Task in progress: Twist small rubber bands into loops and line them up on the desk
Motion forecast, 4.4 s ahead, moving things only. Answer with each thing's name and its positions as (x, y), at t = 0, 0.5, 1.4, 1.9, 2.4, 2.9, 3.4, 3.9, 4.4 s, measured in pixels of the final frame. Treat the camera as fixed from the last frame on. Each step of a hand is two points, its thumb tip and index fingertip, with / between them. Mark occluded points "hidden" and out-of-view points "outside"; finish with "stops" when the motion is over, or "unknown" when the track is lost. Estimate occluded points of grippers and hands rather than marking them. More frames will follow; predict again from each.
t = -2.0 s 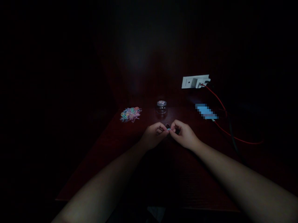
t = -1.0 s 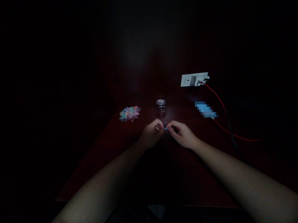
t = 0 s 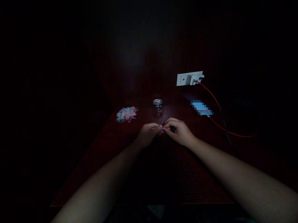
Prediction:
left hand: (162, 125)/(163, 131) (166, 132)/(165, 131) (164, 130)/(163, 131) (163, 129)/(162, 132) (163, 129)/(162, 124) (161, 128)/(162, 126) (163, 130)/(163, 129) (164, 131)/(163, 131) (162, 130)/(162, 130)

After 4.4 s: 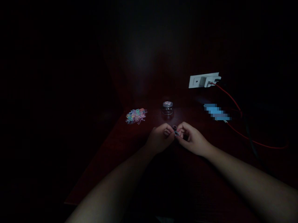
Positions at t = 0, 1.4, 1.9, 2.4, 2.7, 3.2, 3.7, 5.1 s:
blue rubber band: (176, 134) (175, 132) (161, 130) (157, 127) stops
green rubber band: (177, 134) (176, 132) (180, 131) (185, 127) (184, 127) hidden hidden hidden
left hand: (174, 134)/(173, 134) (173, 132)/(171, 132) (160, 129)/(159, 129) (156, 127)/(156, 124) (153, 126)/(154, 123) (163, 135)/(160, 126) (166, 137)/(161, 126) (167, 136)/(159, 125)
right hand: (176, 137)/(178, 134) (179, 134)/(179, 134) (183, 129)/(182, 130) (189, 125)/(189, 126) (187, 127)/(186, 127) (181, 134)/(180, 124) (180, 136)/(180, 124) (178, 138)/(180, 125)

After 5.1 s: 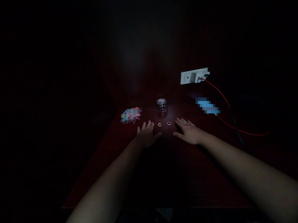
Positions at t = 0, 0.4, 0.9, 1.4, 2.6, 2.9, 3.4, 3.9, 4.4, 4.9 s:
orange rubber band: hidden hidden hidden hidden hidden (132, 105) (143, 108) (172, 130) (174, 132) (174, 134)
left hand: (162, 133)/(155, 123) (162, 134)/(155, 121) (153, 122)/(148, 115) (143, 110)/(139, 111) (132, 108)/(131, 107) (132, 106)/(130, 106) (141, 105)/(141, 107) (172, 128)/(169, 129) (173, 134)/(173, 132) (173, 137)/(171, 137)
right hand: (173, 133)/(175, 121) (174, 130)/(178, 117) (179, 119)/(179, 115) (180, 118)/(177, 116) (180, 119)/(178, 115) (180, 119)/(178, 115) (179, 119)/(178, 115) (172, 130)/(170, 132) (173, 131)/(174, 134) (172, 134)/(176, 136)

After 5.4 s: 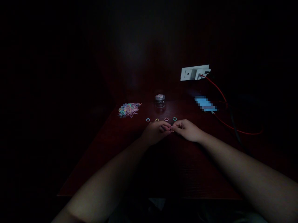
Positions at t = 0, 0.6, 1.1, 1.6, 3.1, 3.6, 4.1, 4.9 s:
left hand: (170, 132)/(172, 128) (172, 132)/(171, 130) (170, 129)/(168, 129) (168, 128)/(168, 130) (172, 130)/(172, 128) (170, 126)/(167, 126) (170, 129)/(168, 128) (168, 126)/(169, 129)
right hand: (169, 128)/(174, 133) (170, 129)/(174, 134) (169, 130)/(172, 133) (173, 125)/(174, 127) (173, 127)/(174, 134) (172, 131)/(171, 123) (171, 129)/(172, 128) (171, 129)/(173, 128)

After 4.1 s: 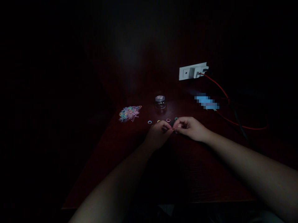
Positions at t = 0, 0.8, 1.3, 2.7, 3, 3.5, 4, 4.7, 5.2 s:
orange rubber band: (173, 129) (173, 129) (175, 129) (175, 128) (178, 125) (174, 127) stops
right hand: (173, 130)/(175, 130) (174, 130)/(176, 130) (175, 130)/(177, 129) (176, 126)/(176, 128) (178, 124)/(178, 125) (175, 127)/(176, 127) stops

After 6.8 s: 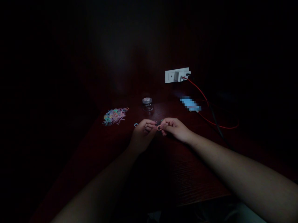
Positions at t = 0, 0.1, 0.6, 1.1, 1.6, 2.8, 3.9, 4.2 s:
orange rubber band: (159, 128) (159, 128) (166, 120) (170, 119) hidden (171, 120) hidden hidden
left hand: (157, 128)/(155, 125) (157, 128)/(155, 125) (154, 127)/(154, 124) (152, 128)/(152, 124) (150, 132)/(140, 123) (151, 132)/(141, 124) (149, 130)/(140, 123) (149, 130)/(139, 122)
right hand: (159, 125)/(160, 129) (160, 126)/(161, 129) (166, 119)/(168, 122) (171, 118)/(173, 120) (167, 129)/(168, 118) (165, 130)/(166, 119) (163, 129)/(170, 117) unknown

